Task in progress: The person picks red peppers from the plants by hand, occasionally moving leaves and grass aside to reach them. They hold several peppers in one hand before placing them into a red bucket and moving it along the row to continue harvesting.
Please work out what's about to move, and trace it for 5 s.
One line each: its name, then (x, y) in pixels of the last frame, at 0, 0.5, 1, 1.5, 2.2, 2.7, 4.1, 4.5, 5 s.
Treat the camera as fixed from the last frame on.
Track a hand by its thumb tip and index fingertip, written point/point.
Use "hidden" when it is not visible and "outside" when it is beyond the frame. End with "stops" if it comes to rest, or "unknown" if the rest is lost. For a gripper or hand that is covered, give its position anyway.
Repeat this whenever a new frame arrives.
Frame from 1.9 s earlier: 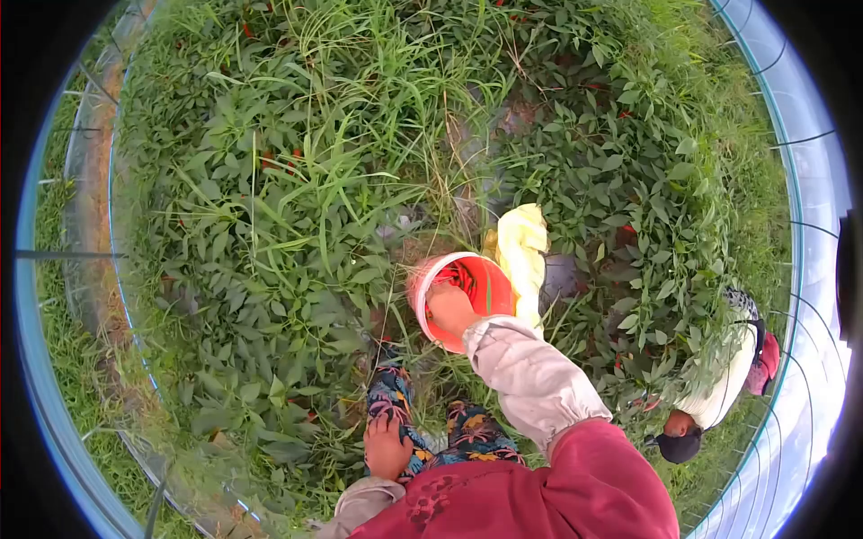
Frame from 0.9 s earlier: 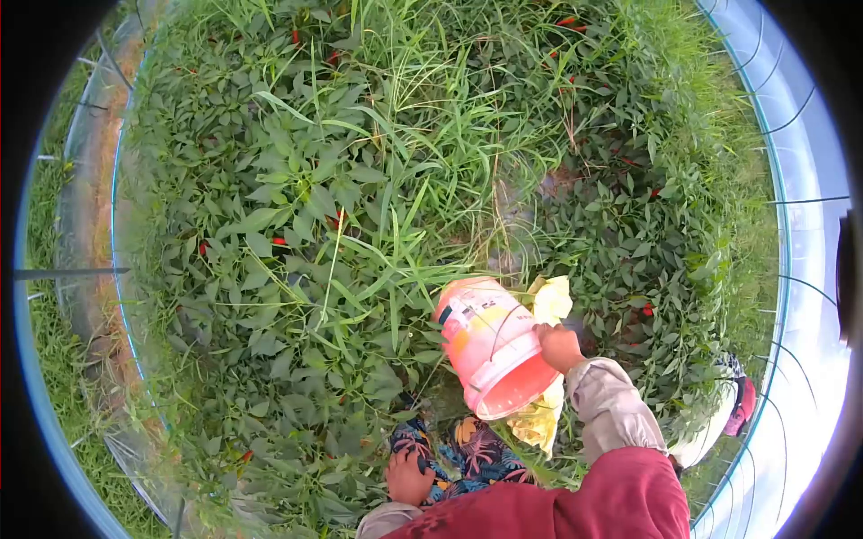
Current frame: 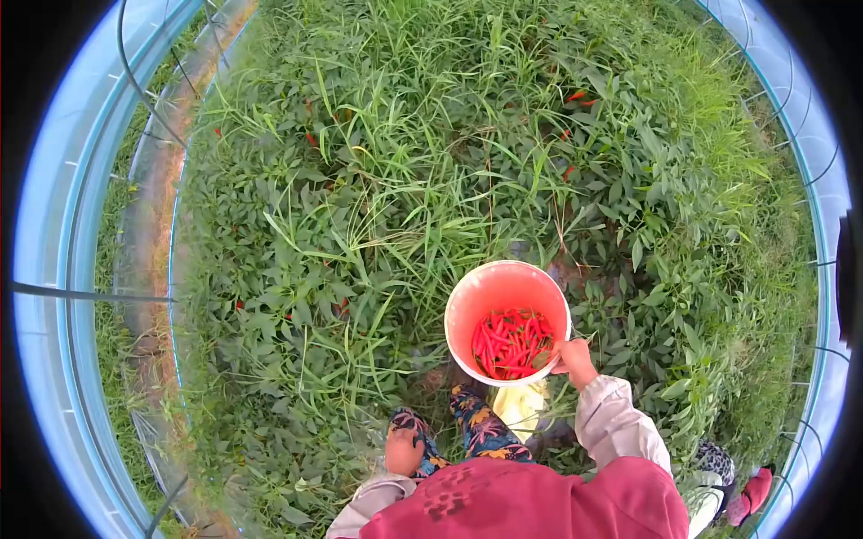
red plastic bucket: (508, 323) (465, 188) (443, 196) (425, 198) stops
left hand: (419, 443)/(415, 437) (433, 417)/(430, 409) (405, 389)/(400, 385) (349, 317)/(347, 310) (369, 286)/(369, 289) (374, 287)/(365, 288) (388, 298)/(385, 298) (389, 304)/(388, 303) (399, 303)/(398, 301)
right hand: (554, 345)/(552, 352) (491, 231)/(487, 233) (456, 216)/(458, 220) (390, 282)/(383, 271) (305, 274)/(286, 271) (349, 257)/(339, 263) (360, 332)/(365, 329) (363, 340)/(362, 337) (373, 338)/(370, 333)

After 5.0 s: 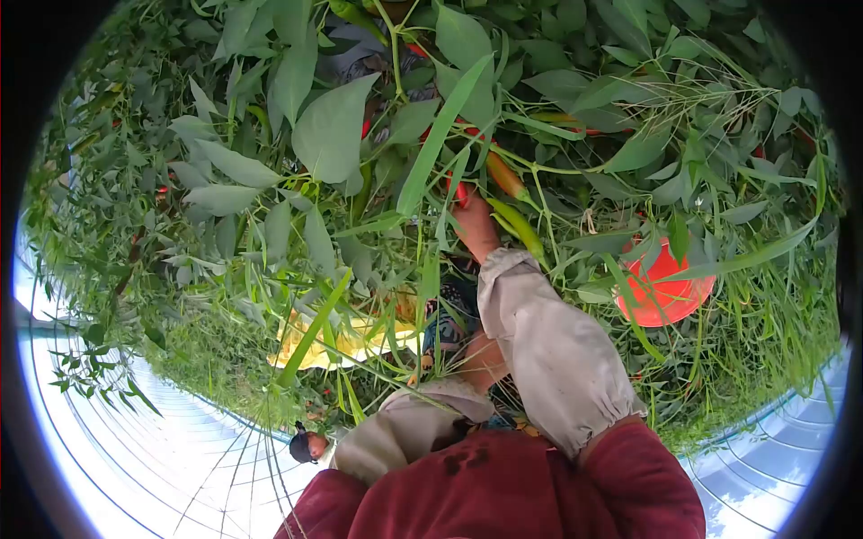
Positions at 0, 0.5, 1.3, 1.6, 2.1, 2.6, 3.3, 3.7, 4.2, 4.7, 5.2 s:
handful of red peppers: (458, 193) (479, 234) (506, 276) (503, 297) (503, 340) (593, 372) hidden hidden hidden hidden hidden
handful of red peppers: hidden hidden hidden hidden hidden hidden hidden (351, 192) (351, 192) (324, 210) (299, 228)
left hand: (522, 345)/(525, 326) (488, 354)/(494, 338) (471, 260)/(461, 246) (475, 264)/(466, 252) (443, 257)/(433, 246) (455, 277)/(448, 259) (307, 232)/(290, 210) (357, 279)/(351, 264) (321, 258)/(316, 243) (362, 154)/(357, 156) (306, 235)/(301, 213)
right hand: (443, 204)/(449, 188) (462, 248)/(468, 229) (489, 286)/(494, 270) (493, 303)/(493, 285) (503, 326)/(485, 318) (590, 379)/(579, 359) (680, 347)/(686, 336) (386, 225)/(357, 177) (434, 246)/(402, 218) (434, 247)/(406, 215) (424, 248)/(396, 209)

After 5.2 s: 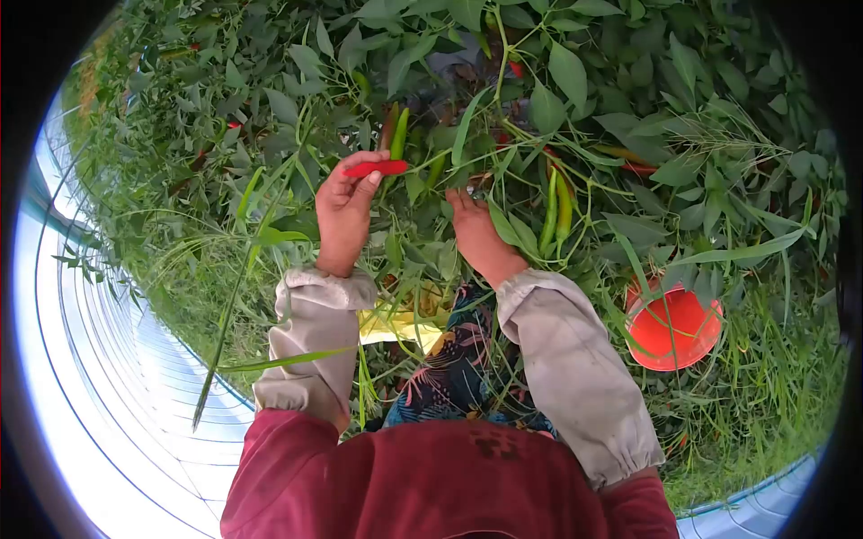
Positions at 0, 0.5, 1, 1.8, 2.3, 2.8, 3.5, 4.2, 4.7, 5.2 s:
handful of red peppers: (376, 168) (398, 213) (341, 243) (452, 200) (441, 196) (428, 212) (431, 249) (442, 247) (456, 244) (477, 259)
long red pepper: (516, 70) (516, 70) (516, 70) (516, 70) (516, 70) (516, 70) (517, 66) (454, 81) (460, 77) (485, 72)
left hand: (383, 172)/(385, 154) (401, 221)/(402, 207) (346, 248)/(335, 228) (462, 207)/(459, 205) (459, 201)/(461, 199) (455, 203)/(450, 193) (418, 233)/(435, 225) (434, 231)/(445, 224) (446, 228)/(461, 221) (478, 251)/(489, 240)
right hand: (468, 228)/(452, 188) (459, 222)/(451, 182) (464, 228)/(450, 186) (508, 159)/(508, 158) (509, 159)/(513, 155) (448, 268)/(463, 265) (501, 72)/(516, 58) (491, 71)/(477, 52) (498, 76)/(477, 55) (560, 173)/(563, 158)

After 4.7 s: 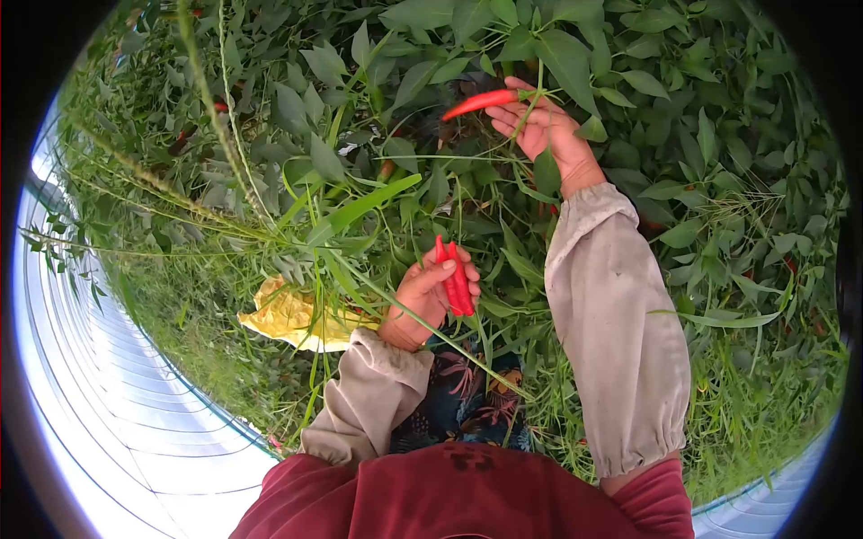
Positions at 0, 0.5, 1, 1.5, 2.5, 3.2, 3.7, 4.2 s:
handful of red peppers: (454, 278) (474, 294) (479, 312) (474, 309) (505, 282) (487, 281) (504, 314) (494, 311)
long red pepper: (481, 102) (507, 102) (531, 102) stops
red pepper: hidden (548, 204) (542, 206) (568, 189) (572, 213) hidden hidden hidden
left hand: (451, 263)/(465, 257) (477, 288)/(488, 278) (488, 304)/(491, 299) (484, 303)/(485, 295) (529, 281)/(523, 271) (503, 286)/(494, 277) (522, 327)/(521, 306) (510, 316)/(512, 301)
right hand: (525, 113)/(506, 85) (559, 215)/(563, 200) (540, 223)/(541, 227) (550, 214)/(553, 221) (571, 229)/(577, 235) (659, 251)/(665, 236) (575, 246)/(566, 241) (557, 227)/(539, 221)

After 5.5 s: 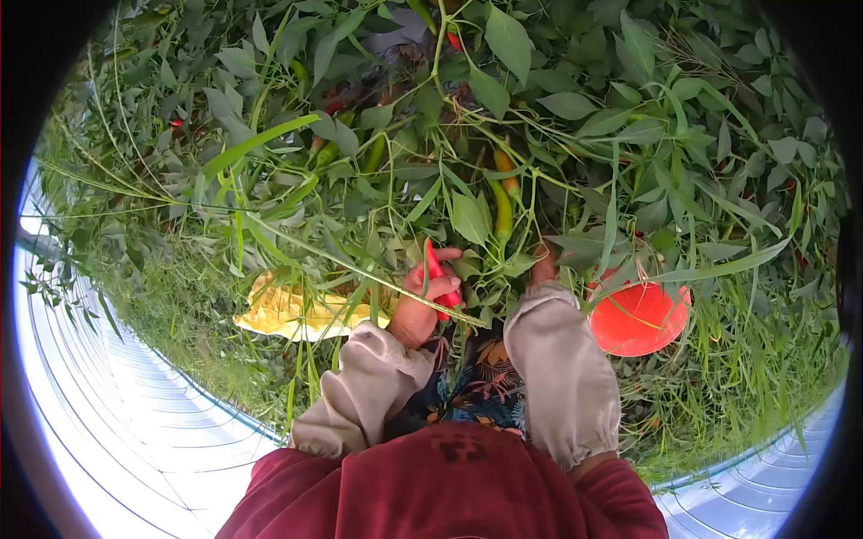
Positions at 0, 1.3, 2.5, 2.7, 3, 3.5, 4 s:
leafy pepper plant branch: hidden hidden (625, 210) (620, 207) (640, 231) (644, 217) (662, 219)
left hand: (452, 281)/(454, 254) (691, 260)/(726, 229) (561, 379)/(583, 358) (712, 327)/(732, 297) (631, 272)/(638, 245) (631, 264)/(645, 241) (654, 259)/(674, 226)
right hand: (542, 229)/(546, 226) (558, 392)/(556, 385) (603, 232)/(622, 206) (591, 236)/(605, 216) (628, 272)/(633, 250) (694, 210)/(701, 197) (706, 215)/(711, 203)

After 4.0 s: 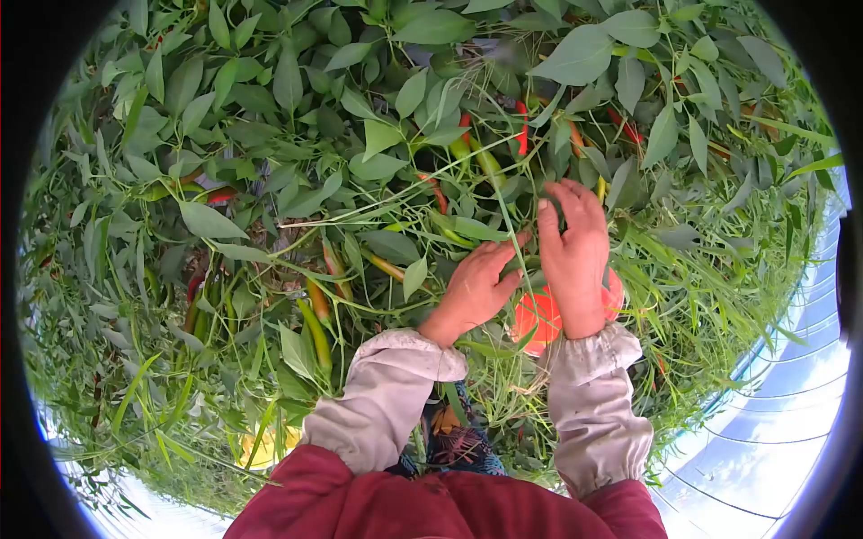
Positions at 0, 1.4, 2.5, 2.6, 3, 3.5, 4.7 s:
orange-red pepper: (522, 129) (510, 157) (568, 226) (493, 277) (598, 338) hidden hidden
leafy pepper plant branch: (506, 232) (479, 244) (509, 215) (526, 228) (528, 233) stops
left hand: (517, 278)/(523, 230) (518, 284)/(516, 263) (531, 255)/(531, 241) (531, 252)/(531, 241) (525, 248)/(516, 248) (521, 250)/(512, 249) (517, 250)/(509, 249)
right hand: (545, 203)/(547, 183) (510, 190)/(544, 157) (532, 251)/(538, 238) (490, 304)/(488, 280) (589, 354)/(602, 341) (680, 178)/(673, 173) (677, 190)/(679, 181)

